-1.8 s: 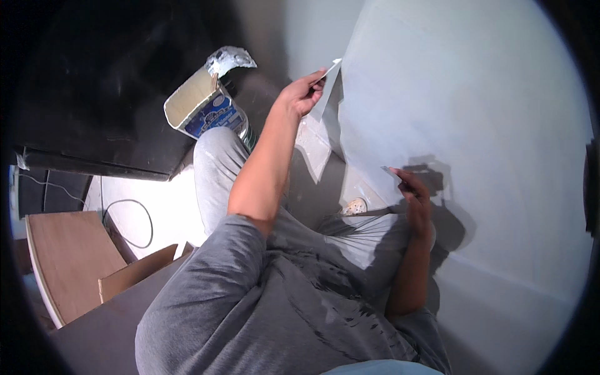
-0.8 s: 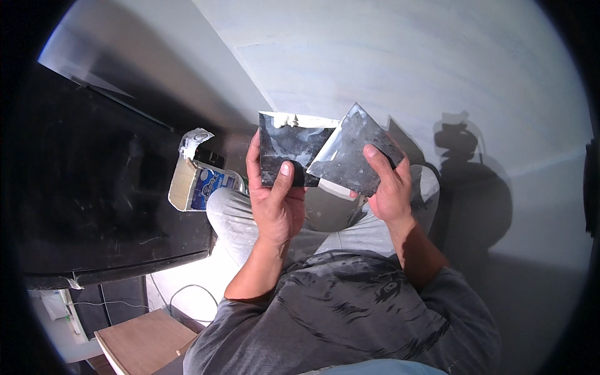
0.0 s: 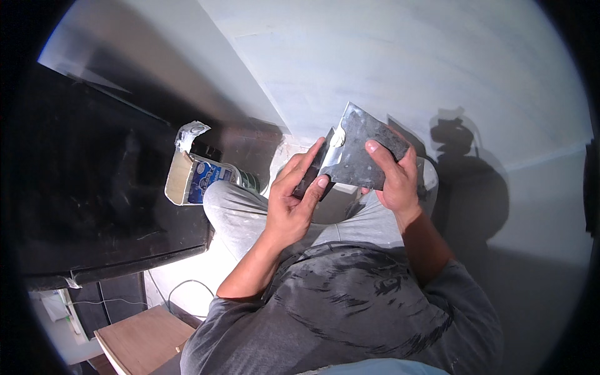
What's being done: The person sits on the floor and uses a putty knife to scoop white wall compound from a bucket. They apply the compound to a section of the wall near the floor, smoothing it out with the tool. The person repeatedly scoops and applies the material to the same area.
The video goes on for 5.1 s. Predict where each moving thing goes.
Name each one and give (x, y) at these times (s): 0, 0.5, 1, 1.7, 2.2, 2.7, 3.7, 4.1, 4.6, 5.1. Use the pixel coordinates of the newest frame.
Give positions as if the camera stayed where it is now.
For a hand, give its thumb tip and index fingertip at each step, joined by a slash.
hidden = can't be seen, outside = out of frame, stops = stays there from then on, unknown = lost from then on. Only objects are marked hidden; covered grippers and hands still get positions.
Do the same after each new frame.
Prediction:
square metal scraper blade: (317, 164) (309, 163) (297, 153) (297, 150) (298, 145) (306, 147) (375, 162) (299, 145) (312, 145) (343, 152)
dark metal scraper blade: (364, 148) (381, 139) (358, 140) (383, 147) (380, 146) (388, 150) (398, 154) (398, 151) (398, 151) (403, 154)
left hand: (329, 178)/(321, 141) (298, 165)/(310, 155) (287, 156)/(297, 147) (300, 159)/(297, 155) (302, 155)/(300, 151) (312, 153)/(305, 147) (378, 173)/(363, 166) (307, 155)/(292, 146) (318, 154)/(306, 146) (345, 161)/(334, 151)
right hand: (372, 143)/(362, 134) (387, 152)/(385, 123) (380, 158)/(369, 139) (386, 152)/(386, 133) (386, 153)/(382, 134) (394, 156)/(389, 137) (402, 161)/(399, 143) (400, 158)/(402, 140) (401, 158)/(404, 139) (406, 162)/(408, 143)

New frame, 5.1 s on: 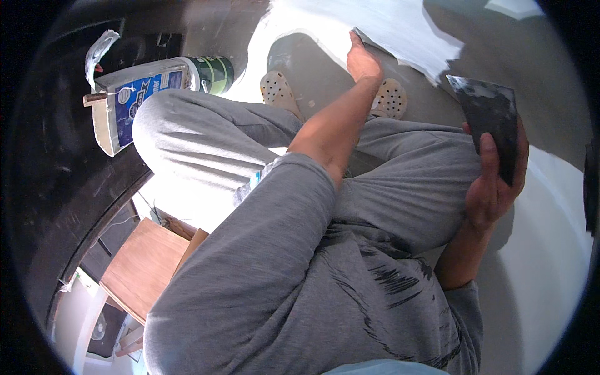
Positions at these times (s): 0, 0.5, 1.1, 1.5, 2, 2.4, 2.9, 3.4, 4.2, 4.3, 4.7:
square metal scraper blade: (363, 37) (403, 59) (305, 36) (202, 113) (206, 208) (114, 198) (76, 166) (102, 162) (89, 182) (88, 179) (92, 177)
dark metal scraper blade: (488, 120) (490, 126) (494, 104) (454, 106) (231, 187) hidden (60, 149) (91, 137) (116, 114) (99, 101) (137, 71)
left hand: (364, 51)/(349, 33) (400, 76)/(390, 55) (304, 49)/(309, 37) (177, 146)/(191, 68) (215, 237)/(205, 176) (104, 210)/(95, 157) (76, 174)/(72, 155) (101, 171)/(96, 159) (88, 191)/(89, 186) (87, 192)/(89, 185) (91, 190)/(93, 182)
right hand: (489, 138)/(505, 107) (489, 143)/(503, 113) (498, 127)/(508, 79) (492, 125)/(474, 22) (258, 215)/outside unknown

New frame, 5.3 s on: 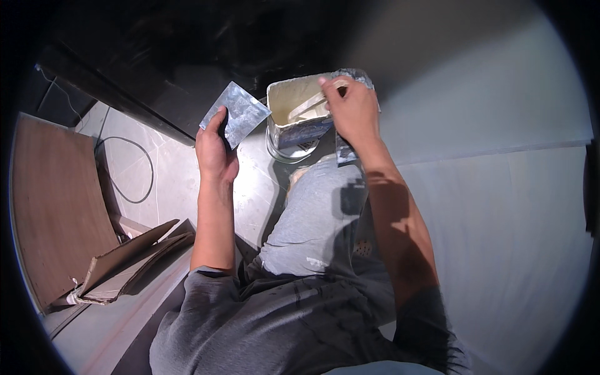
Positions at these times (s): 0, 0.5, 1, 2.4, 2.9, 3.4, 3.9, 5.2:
square metal scraper blade: (236, 113) (246, 112) (289, 98) (333, 130) (371, 176) (402, 184) (412, 238) (426, 244)
dark metal scraper blade: (346, 150) (397, 161) (436, 200) (368, 256) (355, 255) (412, 235) (424, 254) (420, 253)
wooden stirring stick: (311, 102) (349, 95) (391, 111) (338, 108) stops
left hand: (221, 108)/(228, 104) (232, 103)/(239, 95) (268, 85)/(282, 89) (314, 114)/(340, 119) (367, 159)/(380, 158) (394, 203)/(394, 179) (390, 239)/(419, 248) (425, 237)/(428, 235)
right hand: (321, 82)/(325, 88) (392, 75)/(382, 85) (472, 132)/(447, 125) (384, 225)/(369, 244) (357, 240)/(356, 241) (426, 233)/(418, 225) (435, 245)/(429, 240) (416, 263)/(421, 250)

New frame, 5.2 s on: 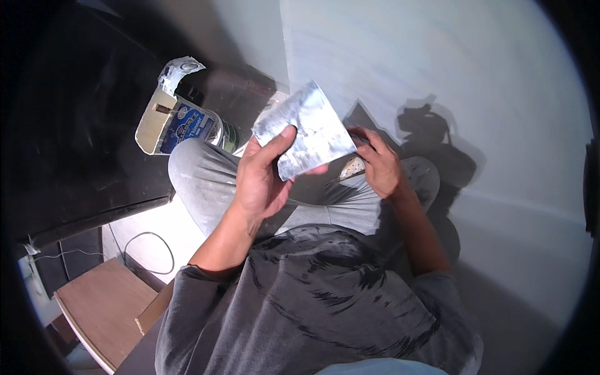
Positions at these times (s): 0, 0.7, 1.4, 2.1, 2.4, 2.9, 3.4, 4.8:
square metal scraper blade: (305, 129) (285, 120) (297, 113) (307, 116) (314, 119) (313, 133) (294, 122) (294, 114)
dark metal scraper blade: (361, 139) (381, 129) (375, 130) (379, 133) stops
left hand: (287, 125)/(301, 119) (289, 126)/(284, 123) (300, 124)/(294, 114) (311, 126)/(305, 118) (321, 127)/(312, 120) (316, 139)/(310, 134) (294, 123)/(282, 127) (299, 118)/(294, 112)
right hand: (372, 152)/(353, 135) (389, 140)/(385, 122) (383, 139)/(377, 120) (388, 142)/(379, 124) (390, 144)/(382, 127) (389, 143)/(383, 127) (385, 141)/(380, 124) (384, 144)/(375, 126)

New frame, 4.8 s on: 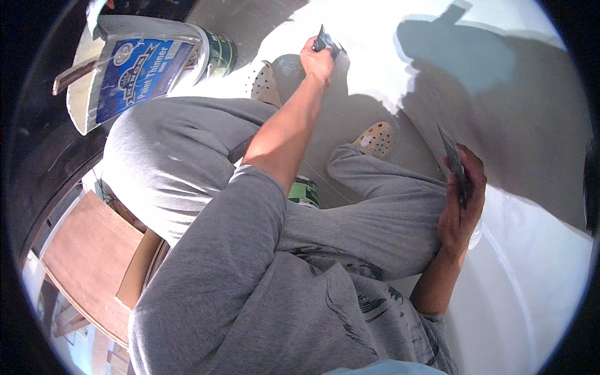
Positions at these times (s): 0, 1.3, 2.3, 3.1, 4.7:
square metal scraper blade: (325, 42) (337, 50) (330, 47) (322, 55) (368, 242)
dark metal scraper blade: (454, 163) (451, 164) (448, 158) (460, 158) (473, 300)
left hand: (331, 50)/(326, 39) (338, 56)/(335, 52) (329, 51)/(324, 48) (316, 58)/(312, 46) (341, 244)/(365, 231)
right hand: (453, 177)/(458, 152) (452, 179)/(454, 153) (449, 178)/(449, 147) (457, 175)/(467, 147) (457, 303)/(484, 305)

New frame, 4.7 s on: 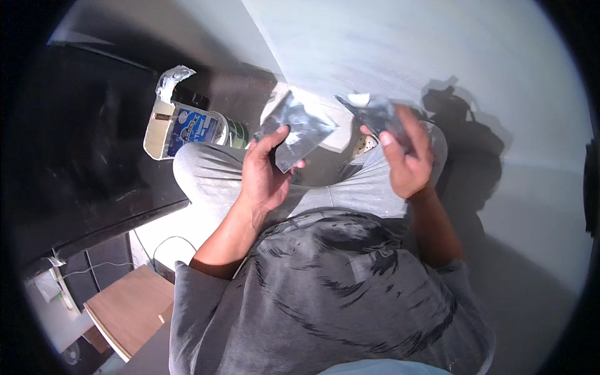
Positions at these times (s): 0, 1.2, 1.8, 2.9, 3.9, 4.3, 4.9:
square metal scraper blade: (296, 129) (320, 118) (323, 114) (334, 116) (326, 114) (327, 112) (340, 116)
dark metal scraper blade: (377, 117) (401, 104) (401, 105) stops
left hand: (280, 130)/(291, 124) (313, 118)/(314, 121) (317, 115)/(318, 116) (337, 119)/(332, 119) (325, 117)/(324, 118) (329, 113)/(326, 111) (341, 119)/(338, 119)
right hand: (385, 138)/(381, 110) (406, 116)/(401, 94) stops

